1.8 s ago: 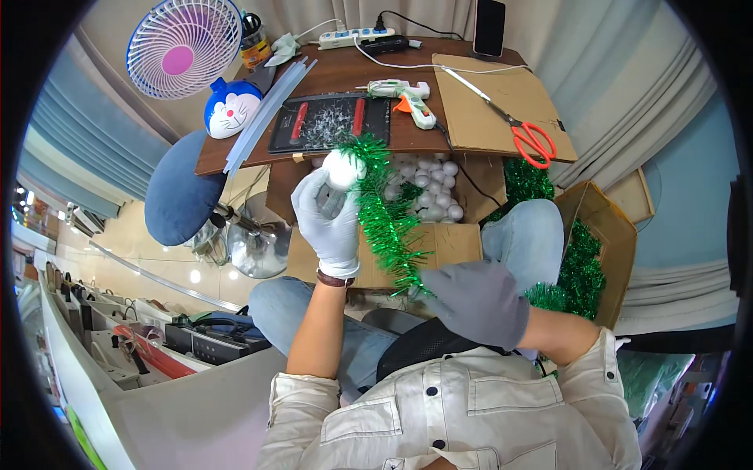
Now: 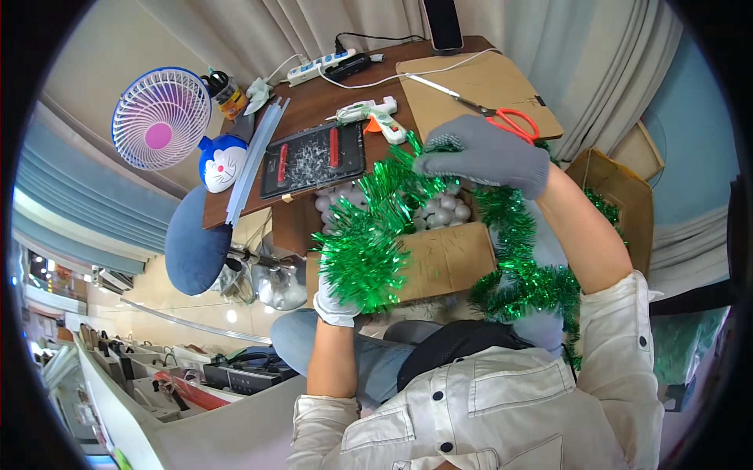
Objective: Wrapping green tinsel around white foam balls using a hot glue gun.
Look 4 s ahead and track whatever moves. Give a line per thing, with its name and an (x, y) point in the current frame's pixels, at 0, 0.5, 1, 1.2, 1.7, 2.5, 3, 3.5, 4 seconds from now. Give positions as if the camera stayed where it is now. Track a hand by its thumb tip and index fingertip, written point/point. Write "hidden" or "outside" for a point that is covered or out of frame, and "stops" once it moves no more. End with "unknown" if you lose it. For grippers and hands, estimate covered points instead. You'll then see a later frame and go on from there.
white foam ball: (356, 266) (311, 260) (318, 228) (319, 221) (328, 213) (355, 224) (375, 221) (369, 221) (238, 237)
green tinsel garland: (400, 188) (384, 234) (370, 229) (361, 226) (349, 221) (371, 220) (392, 213) (389, 212) (436, 220)
left hand: (338, 253)/(350, 232) (356, 260)/(354, 254) (309, 250)/(326, 223) (309, 241)/(325, 217) (326, 235)/(309, 212) (355, 227)/(339, 212) (341, 219)/(368, 204) (380, 233)/(361, 203) (253, 232)/(224, 226)
right hand: (423, 169)/(427, 163) (437, 222)/(421, 208) (410, 244)/(395, 226) (394, 245)/(382, 230) (369, 238)/(361, 231) (388, 222)/(369, 210) (388, 193)/(393, 179) (396, 194)/(401, 182) (567, 240)/(533, 196)

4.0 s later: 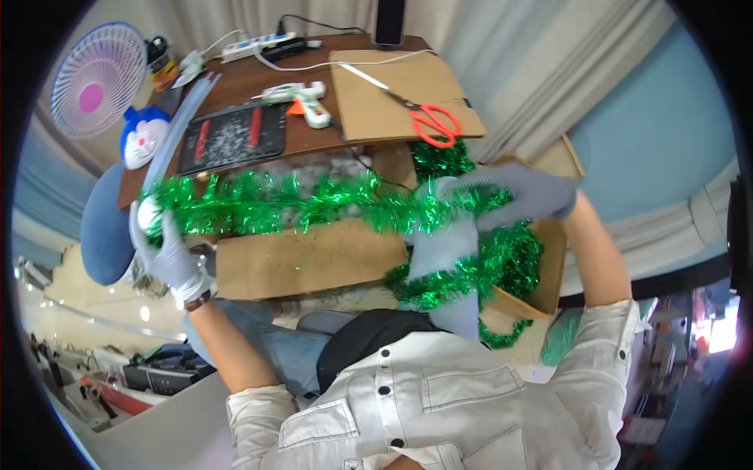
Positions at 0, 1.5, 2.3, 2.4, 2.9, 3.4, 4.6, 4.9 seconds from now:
white foam ball: (152, 216) (244, 202) (251, 196) (263, 187) (276, 227) (271, 213) (320, 262) (333, 260)
green tinsel garland: (353, 202) (354, 255) (341, 245) (348, 245) (339, 266) (319, 233) (405, 264) (412, 264)
white hot glue gun: (299, 96) (299, 96) (324, 96) (333, 106) (224, 183) (203, 198) (253, 197) (271, 190)
translucent glue stick: hidden hidden hidden hidden hidden hidden (358, 151) (391, 130)
left hand: (167, 211)/(139, 203) (263, 226)/(213, 178) (266, 219)/(225, 174) (277, 210)/(236, 166) (302, 258)/(256, 202) (294, 237)/(247, 204) (337, 291)/(290, 235) (341, 291)/(307, 234)
right hand: (485, 227)/(452, 185) (419, 131)/(414, 106) (335, 125)/(332, 114) (342, 139)/(329, 128) (270, 186)/(251, 170) (180, 138)/(170, 138) (359, 159)/(325, 138) (384, 150)/(335, 136)

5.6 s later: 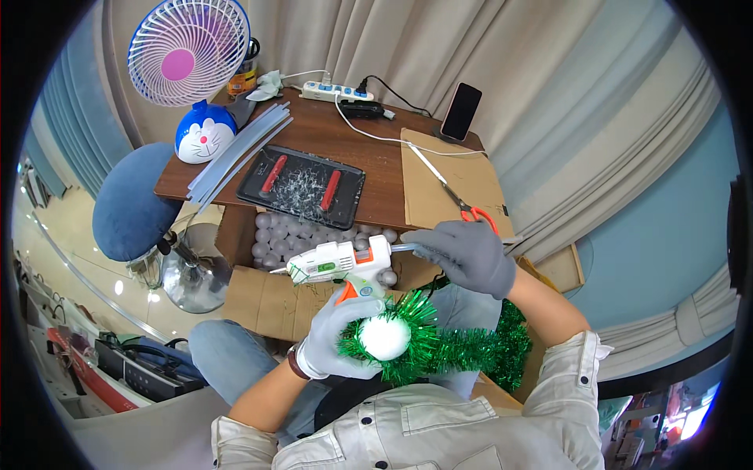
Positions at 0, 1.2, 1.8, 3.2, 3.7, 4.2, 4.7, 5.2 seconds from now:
white foam ball: (385, 336) (338, 278) (338, 282) (354, 286) (356, 282) (351, 280) (353, 283) (357, 286)
green tinsel garland: (449, 350) (403, 335) (401, 335) (398, 344) (397, 348) (397, 346) (402, 338) (403, 340)
white hot glue gun: (346, 263) (442, 308) (434, 308) (412, 312) (423, 327) (418, 328) (425, 308) (421, 310)
translucent glue stick: (453, 243) (538, 337) (532, 344) (529, 373) (544, 374) (534, 375) (542, 358) (538, 361)
left hand: (379, 366)/(377, 308) (353, 303)/(299, 242) (354, 307)/(293, 245) (357, 307)/(314, 254) (360, 303)/(309, 245) (363, 303)/(301, 241) (355, 308)/(303, 244) (358, 308)/(308, 246)
right hand: (424, 256)/(414, 242) (434, 336)/(433, 312) (422, 334)/(438, 322) (413, 333)/(425, 313) (427, 341)/(434, 324) (419, 341)/(430, 324) (425, 323)/(443, 310) (423, 326)/(431, 306)

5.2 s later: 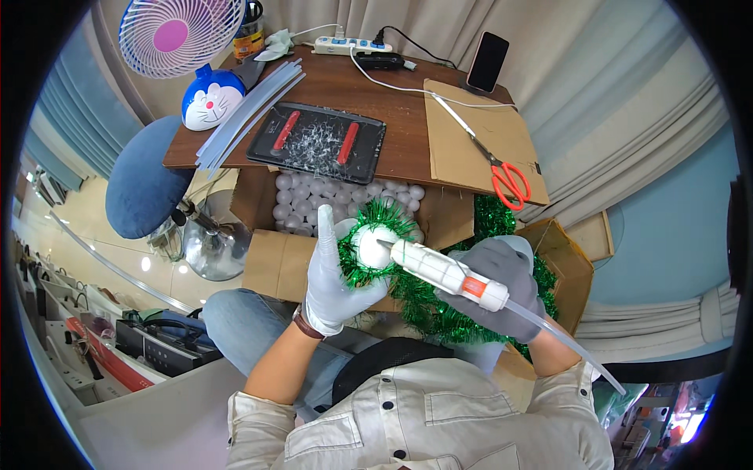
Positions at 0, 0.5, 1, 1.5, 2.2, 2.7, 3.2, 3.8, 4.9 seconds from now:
white foam ball: (376, 247) (374, 245) (368, 243) (341, 235) (360, 270) (363, 283) (366, 293) (377, 312) (360, 235)
green tinsel garland: (426, 308) (424, 310) (426, 303) (413, 291) (411, 284) (408, 292) (405, 305) (420, 315) (376, 260)
white hot glue gun: (447, 274) (450, 279) (383, 143) (375, 140) stops
translucent glue stick: (569, 340) (576, 335) (473, 115) (453, 126) stops
left hand: (379, 271)/(320, 203) (376, 270)/(317, 202) (378, 271)/(310, 210) (356, 259)/(279, 198) (375, 295)/(320, 202) (369, 319)/(330, 211) (363, 332)/(352, 220) (366, 346)/(371, 234) (285, 221)/(346, 214)
right hand: (449, 292)/(458, 269) (451, 293)/(472, 280) (388, 142)/(389, 151) (405, 262)/(392, 238) (446, 292)/(441, 263) (424, 286)/(422, 258) (400, 285)/(400, 266) (417, 286)/(400, 275) (397, 260)/(401, 239)

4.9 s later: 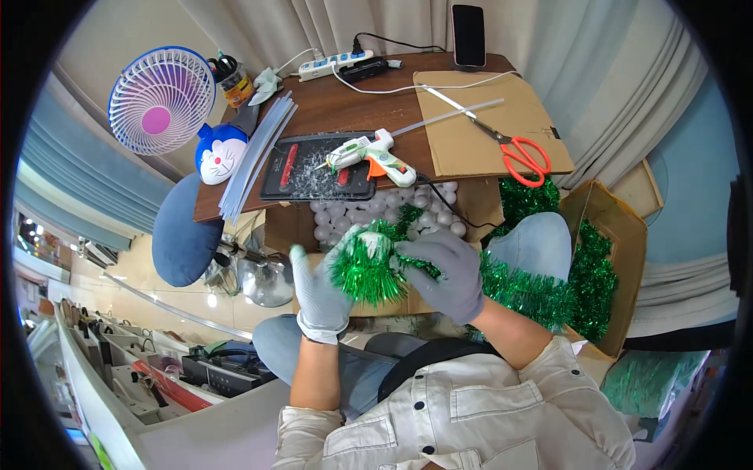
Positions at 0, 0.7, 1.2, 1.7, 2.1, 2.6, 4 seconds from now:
white foam ball: (372, 250) (337, 254) (333, 268) (338, 277) (343, 270) (340, 264) (349, 266)
green tinsel garland: (388, 273) (379, 295) (366, 304) (369, 300) (374, 294) (368, 302) (396, 282)
left hand: (298, 252)/(355, 232) (338, 282)/(320, 237) (309, 263)/(316, 234) (315, 271)/(330, 252) (304, 265)/(327, 241) (334, 269)/(338, 243) (354, 285)/(351, 249)
right hand: (409, 269)/(403, 249) (403, 324)/(399, 276) (413, 317)/(384, 290) (406, 307)/(381, 282) (398, 300)/(383, 277) (405, 312)/(378, 288) (389, 304)/(405, 244)

